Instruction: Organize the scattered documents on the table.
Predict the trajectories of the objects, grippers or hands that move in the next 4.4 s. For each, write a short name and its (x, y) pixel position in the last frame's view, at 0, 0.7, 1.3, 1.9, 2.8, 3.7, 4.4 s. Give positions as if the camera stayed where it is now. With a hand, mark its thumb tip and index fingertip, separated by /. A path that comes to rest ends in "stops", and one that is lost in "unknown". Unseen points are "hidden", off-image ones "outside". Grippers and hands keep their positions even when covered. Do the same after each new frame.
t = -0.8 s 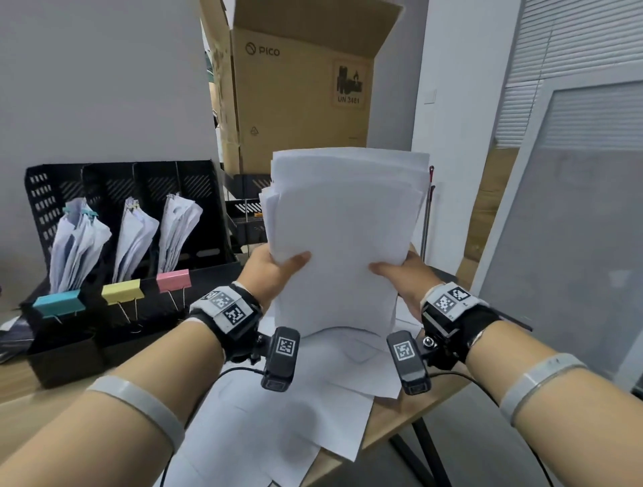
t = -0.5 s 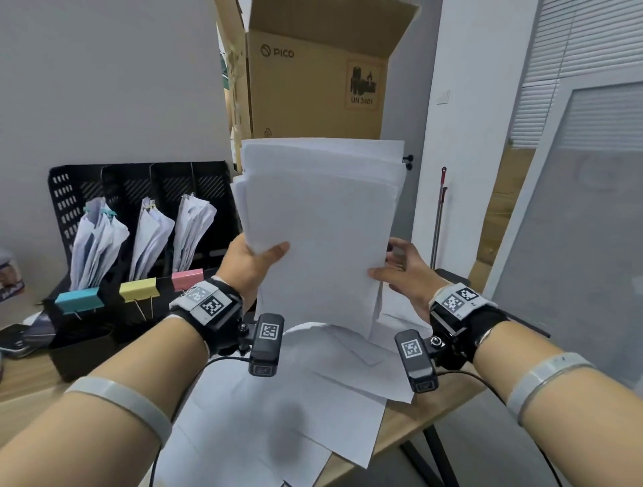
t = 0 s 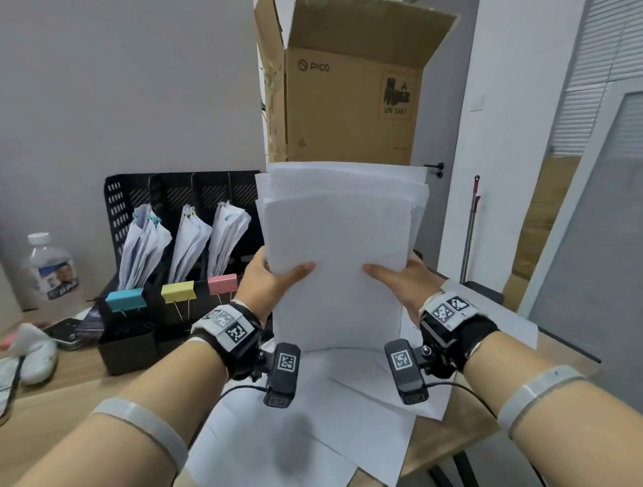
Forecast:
thick stack of white paper: (340, 253) (344, 259) (339, 268) (337, 285) (371, 335) (377, 323) (359, 369)
few loose white sheets: (492, 316) (492, 316) (492, 316) (463, 314) (436, 334) hidden hidden
left hand: (316, 264)/(298, 248) (324, 216)/(299, 156) (317, 254)/(301, 238) (303, 279)/(303, 279) (346, 321)/(332, 321) (335, 302)/(330, 309) (265, 340)/(254, 319)
right hand: (359, 267)/(369, 257) (365, 253)/(379, 243) (371, 272)/(376, 260) (450, 351)/(461, 339) (441, 338)/(442, 340) (415, 344)/(413, 338) (396, 389)/(391, 370)

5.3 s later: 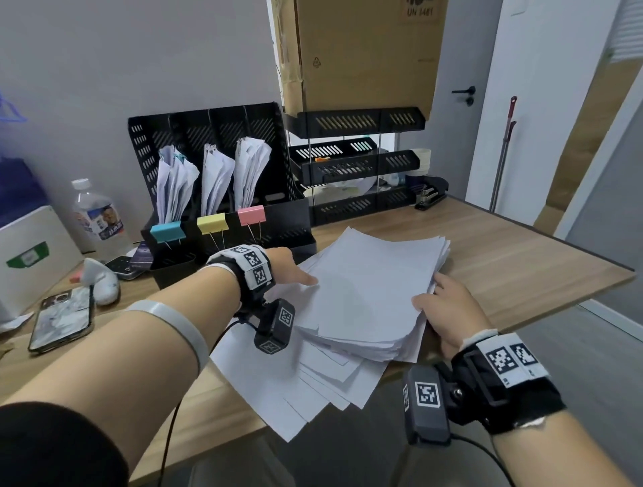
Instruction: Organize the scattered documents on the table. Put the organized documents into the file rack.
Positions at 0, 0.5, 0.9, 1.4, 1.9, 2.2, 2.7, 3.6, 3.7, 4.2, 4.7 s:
thick stack of white paper: (370, 291) (370, 212) (389, 134) (388, 167) (386, 189) (386, 167) (390, 190) (393, 192) (390, 192) (337, 112) (267, 124)
spread of loose white sheets: (296, 374) (342, 323) hidden hidden hidden hidden hidden hidden hidden hidden hidden
left hand: (319, 279)/(292, 274) (324, 230)/(320, 207) (348, 162)/(328, 149) (352, 167)/(343, 157) (358, 167)/(336, 161) (343, 146)/(337, 154) (348, 175)/(346, 187) (367, 207)/(362, 209) (361, 202)/(358, 208) (287, 161)/(287, 164) (260, 179)/(237, 159)
right hand: (418, 304)/(410, 283) (409, 239)/(435, 233) (426, 153)/(446, 151) (433, 160)/(435, 155) (420, 173)/(437, 167) (436, 150)/(449, 148) (440, 176)/(434, 196) (403, 225)/(404, 225) (395, 237)/(396, 236) (355, 149)/(350, 160) (303, 142)/(302, 148)

